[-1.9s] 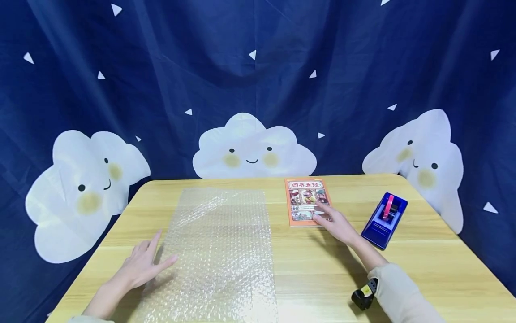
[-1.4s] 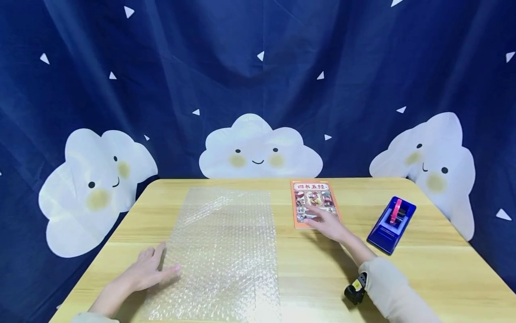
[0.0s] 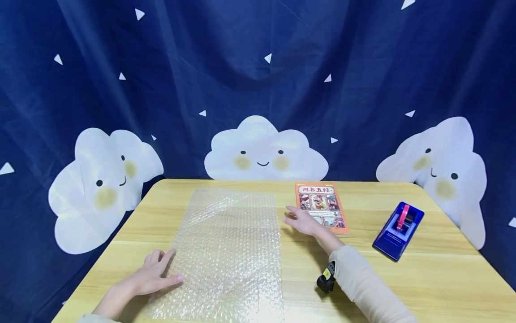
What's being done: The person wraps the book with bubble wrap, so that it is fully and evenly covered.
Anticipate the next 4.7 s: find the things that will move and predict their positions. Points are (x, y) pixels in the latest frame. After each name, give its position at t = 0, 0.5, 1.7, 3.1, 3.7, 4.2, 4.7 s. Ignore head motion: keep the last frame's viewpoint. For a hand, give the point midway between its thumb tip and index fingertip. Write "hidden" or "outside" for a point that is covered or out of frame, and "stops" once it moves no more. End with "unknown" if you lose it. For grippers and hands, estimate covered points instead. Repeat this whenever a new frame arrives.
right hand: (284, 213) (278, 212) (278, 216) (279, 217) (281, 220) (283, 223) (285, 227)

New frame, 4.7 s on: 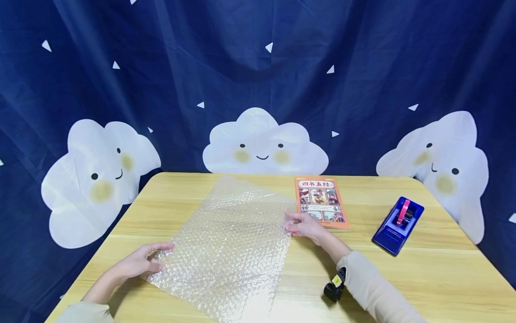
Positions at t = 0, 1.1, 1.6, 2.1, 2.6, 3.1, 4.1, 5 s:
left hand: (166, 259) (165, 256) (162, 245) (173, 238) (192, 230) (213, 220) (267, 209) (288, 203)
right hand: (284, 222) (290, 224) (293, 224) (298, 224) (301, 223) (303, 221) (313, 215) (323, 209)

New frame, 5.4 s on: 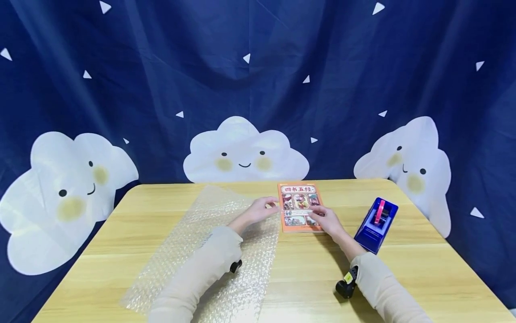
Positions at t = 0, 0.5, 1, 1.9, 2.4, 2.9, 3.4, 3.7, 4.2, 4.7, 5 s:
orange illustrated book: (302, 206) (302, 206) (302, 207) (303, 206) (305, 204) (306, 201) (305, 200) (302, 196) (293, 202) (278, 208) (270, 212)
left hand: (279, 205) (280, 206) (285, 209) (292, 207) (291, 203) (291, 197) (294, 196) (290, 191) (275, 196) (257, 201) (247, 207)
right hand: (309, 211) (312, 211) (315, 212) (316, 211) (321, 210) (321, 210) (318, 209) (316, 203) (309, 206) (297, 211) (289, 214)

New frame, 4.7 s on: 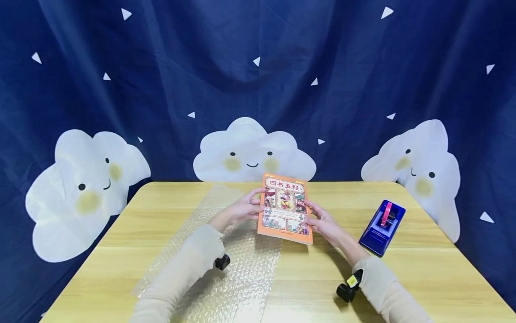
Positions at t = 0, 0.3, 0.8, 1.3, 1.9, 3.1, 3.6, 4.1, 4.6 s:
orange illustrated book: (285, 207) (277, 211) (262, 216) (248, 219) (236, 231) (226, 245) stops
left hand: (264, 199) (254, 205) (238, 215) (222, 217) (211, 232) (201, 249) stops
right hand: (303, 210) (295, 213) (281, 217) (266, 219) (254, 227) (243, 240) stops

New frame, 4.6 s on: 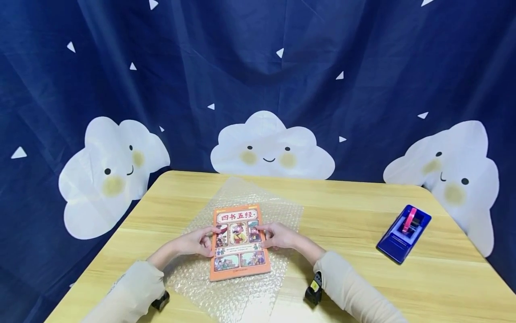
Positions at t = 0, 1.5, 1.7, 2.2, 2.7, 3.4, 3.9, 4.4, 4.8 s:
right hand: (256, 239) (258, 274) (259, 286) (264, 300) (262, 299) (260, 288) (259, 277) (259, 264) (260, 258)

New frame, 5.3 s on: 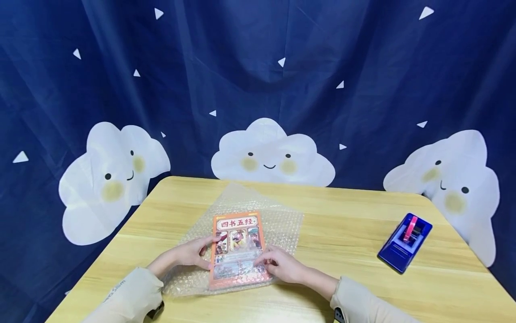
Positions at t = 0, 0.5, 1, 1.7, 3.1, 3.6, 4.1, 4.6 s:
right hand: (259, 269) (251, 263) (246, 266) (246, 263) (252, 214) (256, 201) (259, 199) (259, 198)

